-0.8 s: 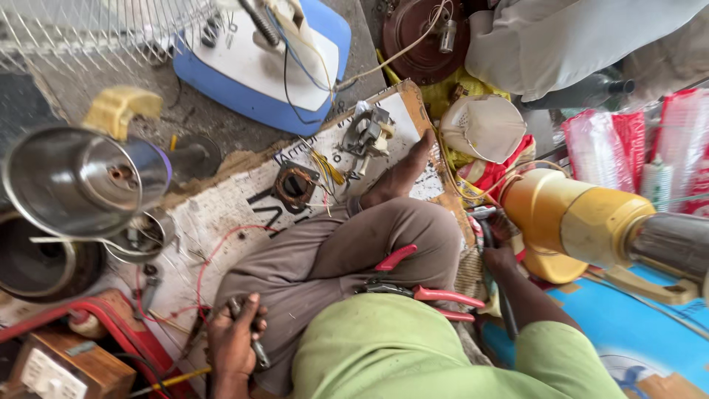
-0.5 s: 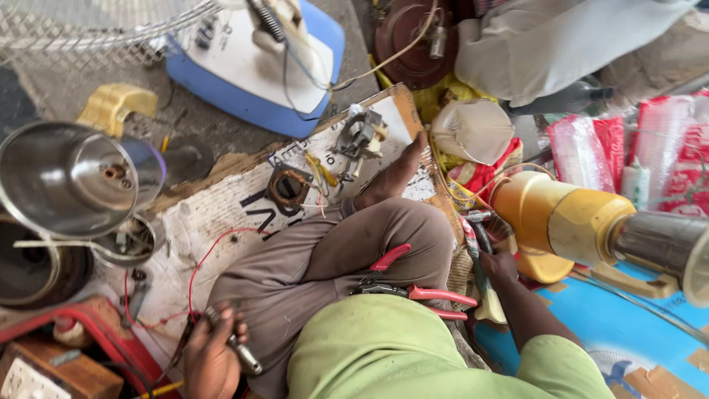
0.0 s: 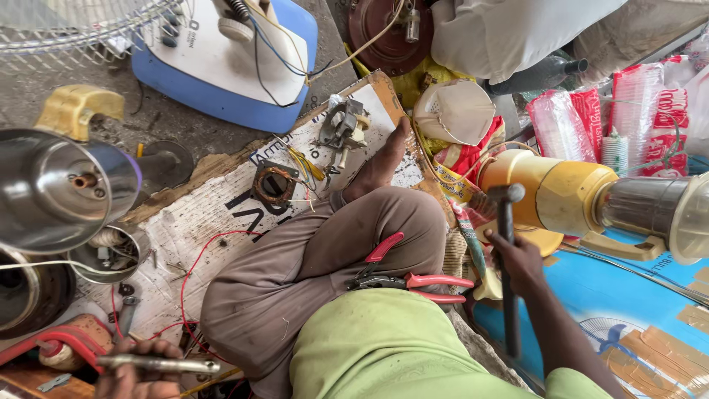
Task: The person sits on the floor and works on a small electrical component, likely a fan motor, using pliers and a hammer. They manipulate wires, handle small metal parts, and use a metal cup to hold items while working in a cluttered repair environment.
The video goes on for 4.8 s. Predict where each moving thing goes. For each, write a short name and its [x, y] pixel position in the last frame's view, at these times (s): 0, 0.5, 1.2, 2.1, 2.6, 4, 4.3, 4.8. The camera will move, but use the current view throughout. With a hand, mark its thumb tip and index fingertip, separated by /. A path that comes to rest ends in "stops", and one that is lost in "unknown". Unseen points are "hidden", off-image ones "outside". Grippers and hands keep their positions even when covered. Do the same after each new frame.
hammer with dark handle: [507, 257] [470, 208] [428, 196] [430, 200] [400, 179] [89, 168] [96, 161] [108, 154]
steel punch rod: [158, 364] [123, 319] outside [12, 156] [19, 147] [22, 140] [31, 137] [31, 133]
left hand: [120, 366]/[124, 349] outside [25, 160]/outside [35, 152]/[1, 133] [46, 141]/outside [52, 136]/outside [57, 131]/[12, 123] [60, 132]/[16, 124]
right hand: [490, 235]/[496, 250] [451, 219]/[447, 208] [408, 204]/[417, 204] [409, 206]/[418, 206] [394, 195]/[377, 177] [114, 193]/outside [129, 184]/[11, 133] [131, 181]/[23, 122]

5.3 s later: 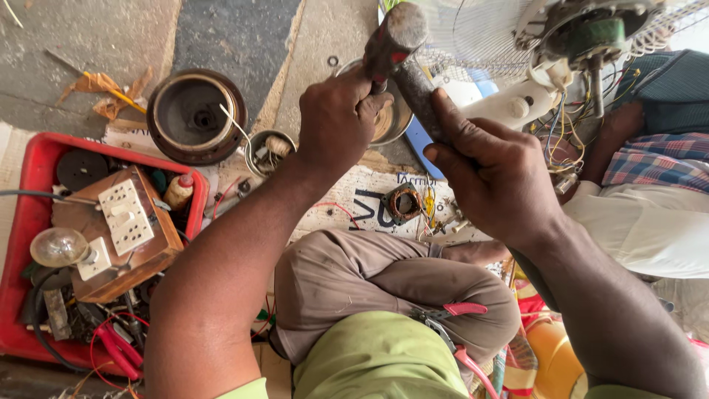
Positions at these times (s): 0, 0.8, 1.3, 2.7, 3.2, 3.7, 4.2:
hammer with dark handle: [445, 133] [443, 140] [445, 138] [525, 225] [481, 161] [545, 230] [532, 366]
steel punch rod: [378, 88] [381, 87] [382, 86] [378, 84] [379, 83] [382, 83] [279, 103]
left hand: [390, 96]/[378, 84] [390, 98]/[376, 79] [391, 98]/[380, 73] [389, 91]/[375, 72] [390, 95]/[376, 64] [393, 96]/[379, 66] [280, 114]/[274, 101]
right hand: [436, 156]/[436, 100] [427, 150]/[435, 94] [431, 152]/[434, 96] [511, 234]/[522, 180] [459, 168]/[476, 110] [529, 236]/[537, 196] [528, 382]/[534, 368]

